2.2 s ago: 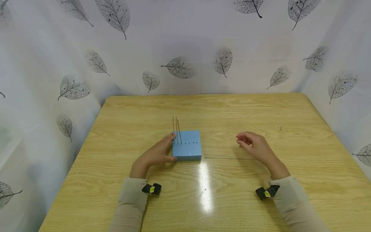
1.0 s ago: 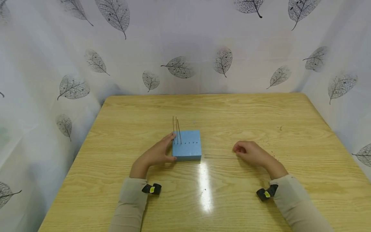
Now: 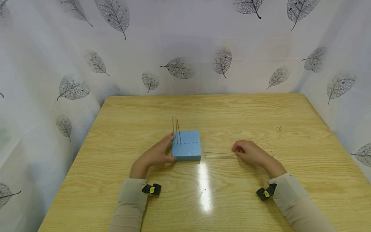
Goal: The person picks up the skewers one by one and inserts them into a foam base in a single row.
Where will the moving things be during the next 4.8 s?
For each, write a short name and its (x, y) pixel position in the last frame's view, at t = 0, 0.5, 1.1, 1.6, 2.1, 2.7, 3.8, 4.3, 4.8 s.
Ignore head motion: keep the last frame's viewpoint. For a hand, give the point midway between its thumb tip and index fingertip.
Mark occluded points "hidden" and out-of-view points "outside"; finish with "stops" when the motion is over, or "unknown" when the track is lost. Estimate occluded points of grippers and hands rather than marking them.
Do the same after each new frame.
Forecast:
thin wooden skewer: (231, 153) (236, 148) (237, 135) (234, 126) (228, 126) (211, 124) (192, 124) (189, 123) (188, 125)
right hand: (234, 153) (237, 148) (235, 141) (232, 138) (225, 136) (208, 134) (190, 131) (187, 132) (185, 134)

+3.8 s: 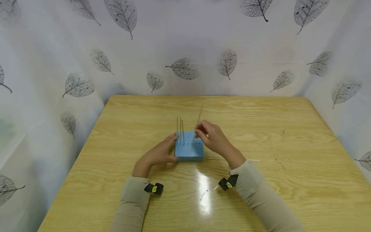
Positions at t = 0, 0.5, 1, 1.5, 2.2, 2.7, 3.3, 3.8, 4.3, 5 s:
thin wooden skewer: (197, 125) (194, 124) (192, 125) (190, 129) stops
right hand: (195, 132) (191, 132) (189, 134) (188, 138) (187, 140) (195, 139) (206, 139) (214, 139) (226, 140) (240, 142)

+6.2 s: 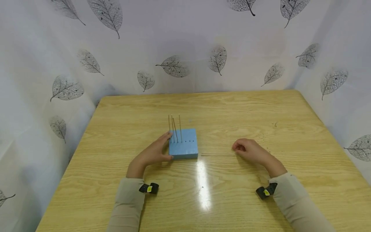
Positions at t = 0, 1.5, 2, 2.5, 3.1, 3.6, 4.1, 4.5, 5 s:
thin wooden skewer: (228, 153) (233, 139) (230, 127) (218, 122) (201, 120) (194, 120) (190, 120) (188, 122) (186, 127)
right hand: (235, 151) (233, 144) (229, 138) (216, 134) (199, 131) (190, 131) (187, 131) (185, 133) (184, 137)

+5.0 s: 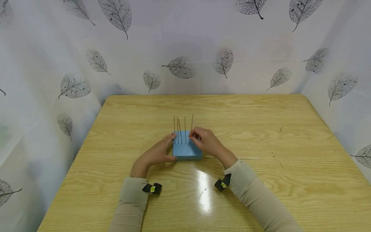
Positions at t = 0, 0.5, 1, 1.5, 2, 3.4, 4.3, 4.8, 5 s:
right hand: (189, 138) (189, 139) (193, 139) (207, 137) (216, 138) (241, 144) (241, 154) stops

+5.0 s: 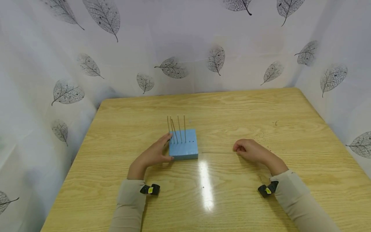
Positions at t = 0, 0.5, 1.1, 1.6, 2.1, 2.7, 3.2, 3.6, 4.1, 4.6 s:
thin wooden skewer: (229, 152) (235, 136) (231, 122) (231, 123) (220, 121) (204, 121) (196, 121) (193, 121) (191, 125) (189, 128)
right hand: (236, 152) (235, 141) (231, 135) (226, 134) (215, 132) (200, 132) (192, 132) (189, 132) (188, 136) (187, 139)

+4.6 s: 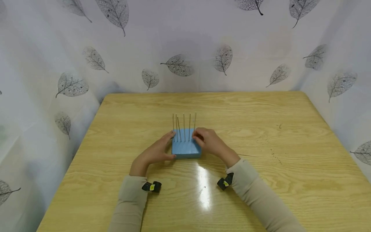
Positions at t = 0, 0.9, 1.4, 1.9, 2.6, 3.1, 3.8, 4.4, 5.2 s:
thin wooden skewer: (241, 155) (241, 155) (241, 155) (241, 155) (241, 155) (241, 155) (241, 155) (241, 160) (255, 151)
right hand: (192, 138) (199, 138) (211, 139) (220, 139) (234, 143) (239, 147) (240, 152) (239, 152) (237, 144)

